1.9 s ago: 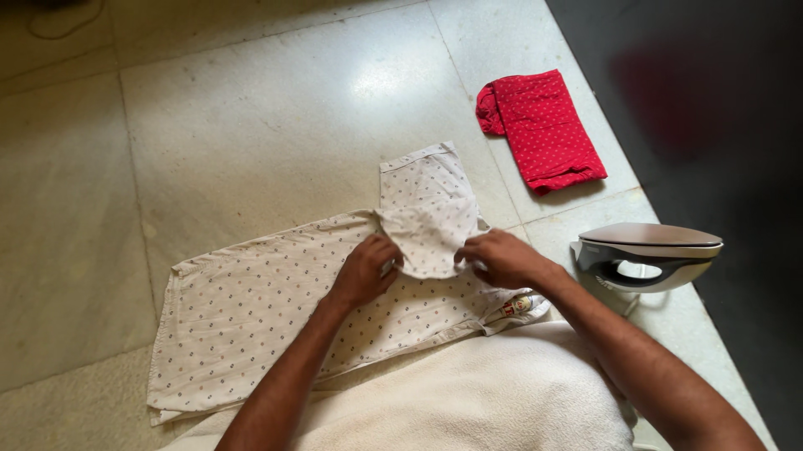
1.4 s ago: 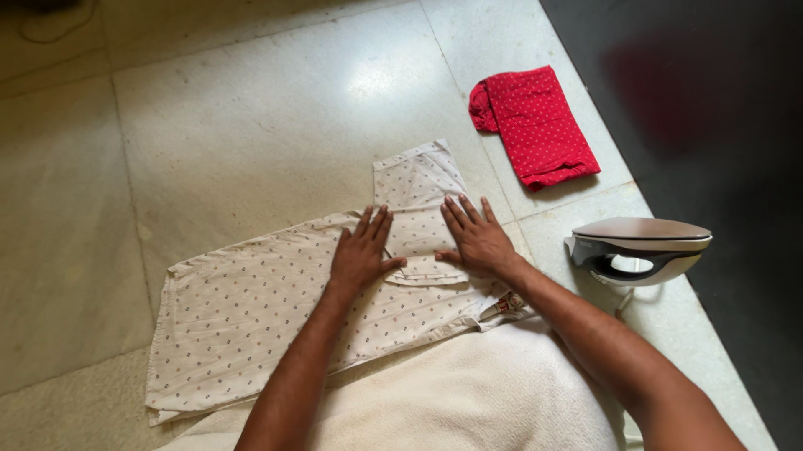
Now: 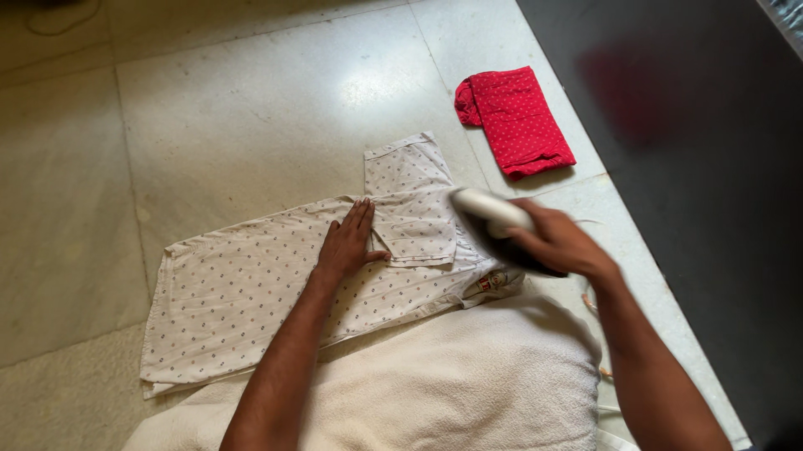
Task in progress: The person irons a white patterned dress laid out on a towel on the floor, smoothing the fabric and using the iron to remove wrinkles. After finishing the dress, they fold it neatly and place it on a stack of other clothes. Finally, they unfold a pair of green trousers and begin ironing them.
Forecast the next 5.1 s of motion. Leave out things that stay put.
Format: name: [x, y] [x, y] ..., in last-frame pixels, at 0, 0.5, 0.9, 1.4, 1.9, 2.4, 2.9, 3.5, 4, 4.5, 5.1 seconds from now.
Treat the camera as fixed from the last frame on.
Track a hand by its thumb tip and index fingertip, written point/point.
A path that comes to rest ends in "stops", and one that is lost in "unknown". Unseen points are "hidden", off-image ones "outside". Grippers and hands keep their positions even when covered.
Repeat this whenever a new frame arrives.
white and grey electric iron: [504, 233] [418, 237] [421, 224] [469, 226] [418, 220] [431, 233] [500, 235] [507, 202] [531, 195] [493, 209] [426, 219]
left hand: [390, 259]/[371, 202] [385, 267]/[364, 201] [388, 266]/[362, 200] [388, 268]/[362, 201] [387, 269]/[361, 200] [386, 270]/[360, 199] [384, 239]/[359, 185] [386, 159]/[375, 151] [384, 241]/[401, 232] [402, 233]/[397, 200] [379, 231]/[373, 198]
right hand: [510, 233]/[507, 206] [421, 241]/[408, 219] [416, 220]/[416, 200] [461, 210]/[471, 199] [418, 219]/[411, 198] [434, 237]/[417, 220] [505, 235]/[495, 210] [522, 212]/[524, 189] [536, 203]/[544, 183] [504, 219]/[505, 190] [428, 221]/[419, 194]

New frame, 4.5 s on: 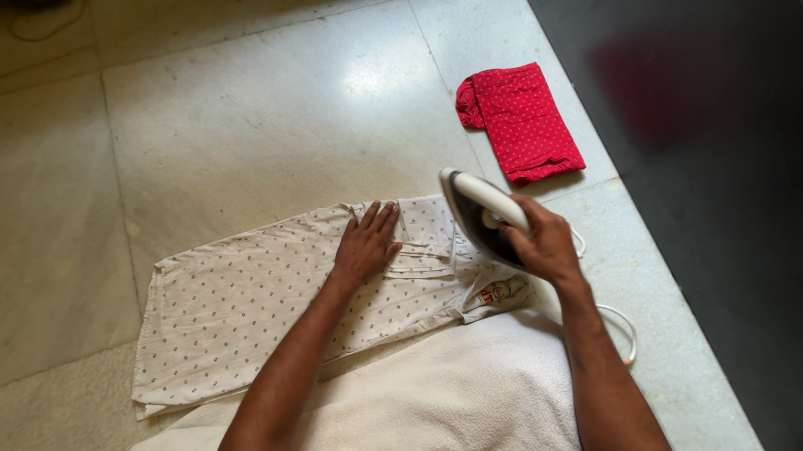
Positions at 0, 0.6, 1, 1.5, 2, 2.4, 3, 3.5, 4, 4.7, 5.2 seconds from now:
white patterned dress: [326, 288] [329, 288] [329, 288] [329, 288] [329, 288] [330, 270] [331, 272] [326, 267] [380, 266] [411, 249] [384, 255]
white and grey electric iron: [492, 222] [424, 231] [473, 231] [426, 228] [490, 226] [541, 219] [567, 218] [582, 218] [593, 216] [586, 215] [395, 253]
left hand: [400, 243]/[395, 209] [376, 241]/[369, 207] [378, 242]/[370, 207] [381, 246]/[368, 205] [380, 244]/[368, 203] [376, 227]/[363, 187] [182, 329]/[135, 323] [177, 343]/[173, 319] [354, 220]/[340, 188] [424, 329]/[424, 281] [353, 307]/[327, 244]
right hand: [504, 230]/[505, 200] [426, 232]/[416, 204] [467, 220]/[462, 195] [417, 225]/[413, 203] [482, 212]/[480, 192] [552, 205]/[563, 184] [579, 207]/[597, 197] [599, 206]/[613, 201] [612, 204]/[627, 204] [599, 208]/[615, 192] [396, 239]/[383, 201]

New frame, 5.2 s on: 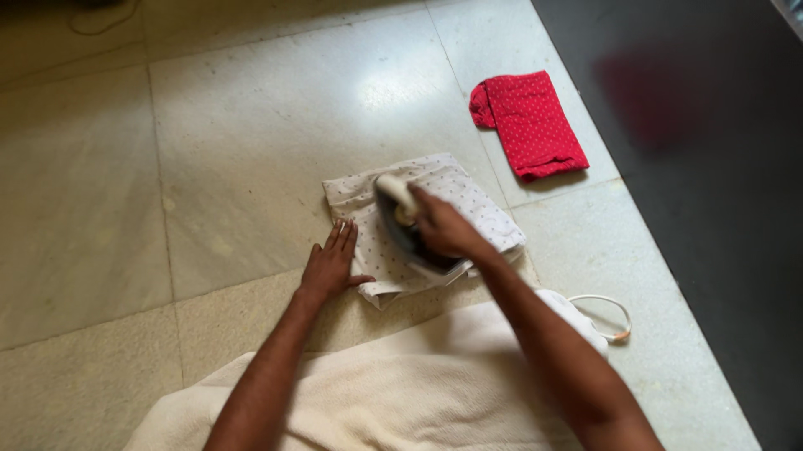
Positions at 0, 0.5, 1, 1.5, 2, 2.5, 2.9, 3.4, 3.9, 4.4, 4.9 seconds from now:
white and grey electric iron: [417, 227] [386, 219] [423, 206] [478, 191] [458, 185] [407, 216] [400, 244] [423, 248] [426, 249] [478, 225] [525, 202]
left hand: [373, 282]/[351, 222] [361, 268]/[339, 192] [361, 271]/[339, 193] [360, 270]/[338, 193] [343, 219]/[342, 191] [342, 224]/[350, 201] [351, 232]/[346, 196] [349, 233]/[344, 198] [376, 305]/[356, 236] [377, 308]/[356, 236] [377, 292]/[358, 231]
right hand: [419, 213]/[408, 177] [386, 217]/[377, 187] [429, 197]/[417, 170] [475, 178]/[473, 153] [459, 185]/[459, 165] [382, 234]/[396, 215] [381, 276]/[400, 252] [405, 276]/[417, 255] [409, 275]/[423, 251] [460, 243]/[476, 226] [506, 199]/[525, 190]

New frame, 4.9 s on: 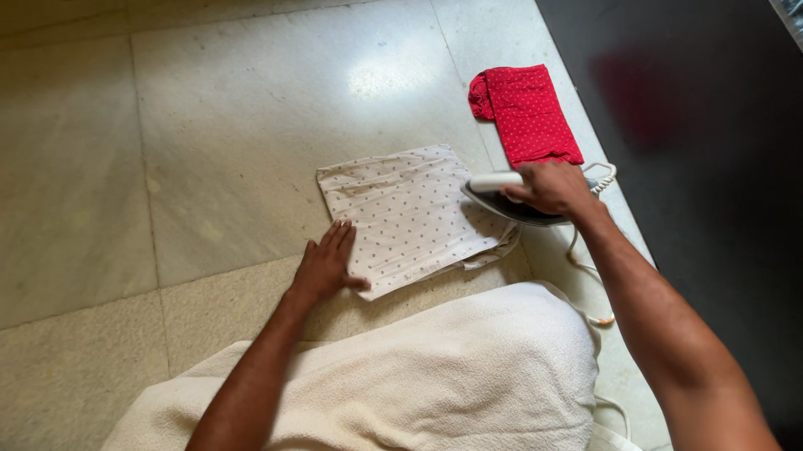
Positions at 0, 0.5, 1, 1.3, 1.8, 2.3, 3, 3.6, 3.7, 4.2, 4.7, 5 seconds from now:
white patterned dress: [409, 215] [409, 215] [409, 215] [409, 215] [387, 219] [393, 219] [412, 209] [413, 219] [406, 225] stops
white and grey electric iron: [521, 198] [425, 202] [451, 187] [482, 184] [524, 192] [541, 201] [557, 195] [548, 196] [534, 199] [420, 237] [418, 205] [429, 193]
left hand: [369, 286]/[351, 223] [364, 254]/[347, 180] [365, 255]/[346, 181] [365, 256]/[347, 181] [339, 252]/[320, 179] [330, 259]/[303, 244] [407, 204]/[388, 157] [397, 290]/[406, 262] [393, 296]/[408, 269] [433, 331]/[419, 280] [435, 339]/[419, 281] [435, 340]/[419, 282]
right hand: [503, 195]/[521, 186] [417, 196]/[407, 171] [445, 168]/[441, 146] [475, 162]/[480, 139] [535, 173]/[547, 152] [554, 188]/[564, 173] [573, 183]/[585, 168] [552, 190]/[568, 164] [532, 195]/[544, 162] [411, 253]/[393, 231] [414, 213]/[399, 196] [427, 188]/[420, 169]

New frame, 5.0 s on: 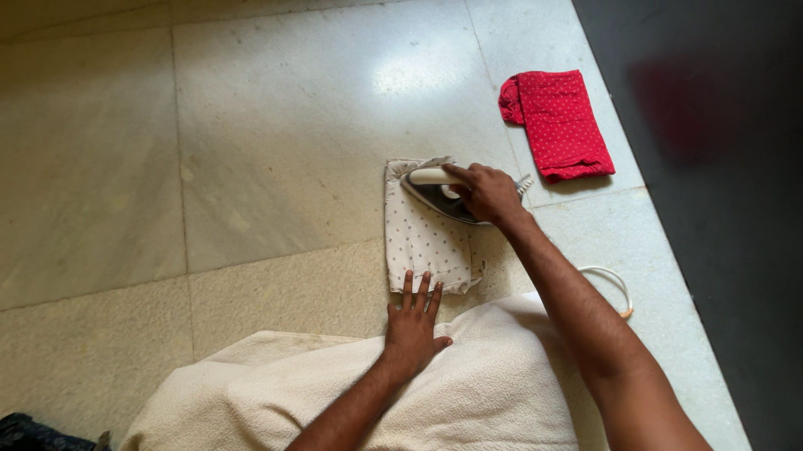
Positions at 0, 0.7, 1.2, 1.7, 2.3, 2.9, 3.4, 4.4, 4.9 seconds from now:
white and grey electric iron: [454, 195] [431, 180] [466, 176] [464, 188] [428, 225] [447, 267] [493, 274] [434, 184] [494, 176]
left hand: [452, 343]/[438, 283] [463, 328]/[450, 270] [463, 332]/[452, 271] [385, 198]/[403, 177] [389, 202]/[403, 185] [399, 211]/[402, 180] [399, 224]/[399, 199] [452, 306]/[466, 275] [450, 296]/[456, 259]
right hand: [452, 190]/[447, 170] [427, 176]/[416, 161] [463, 166]/[457, 147] [468, 191]/[462, 172] [413, 247]/[414, 228] [433, 279]/[434, 262] [473, 285]/[483, 267] [413, 179]/[430, 173] [480, 151]/[499, 156]

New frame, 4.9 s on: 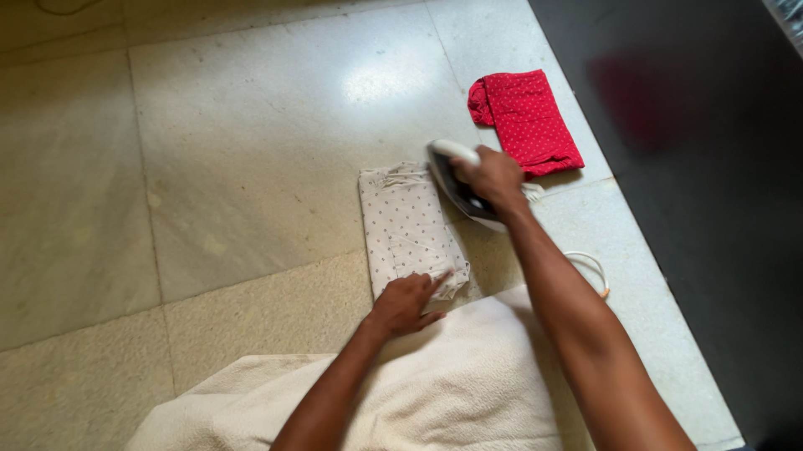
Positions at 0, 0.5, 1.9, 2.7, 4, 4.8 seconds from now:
white patterned dress: [408, 236] [409, 227] [538, 89] [549, 93] stops
white and grey electric iron: [469, 184] [581, 182] [665, 188] [692, 157] [607, 204] [617, 206]
left hand: [437, 308]/[439, 270] [389, 281]/[370, 268] [529, 125]/[502, 110] [547, 229]/[540, 189] [625, 342]/[604, 305] [654, 367]/[640, 303]
right hand: [453, 161]/[472, 163] [610, 174]/[599, 185] [697, 195]/[677, 197] [729, 176]/[699, 182] [595, 231]/[604, 213] [617, 238]/[630, 221]

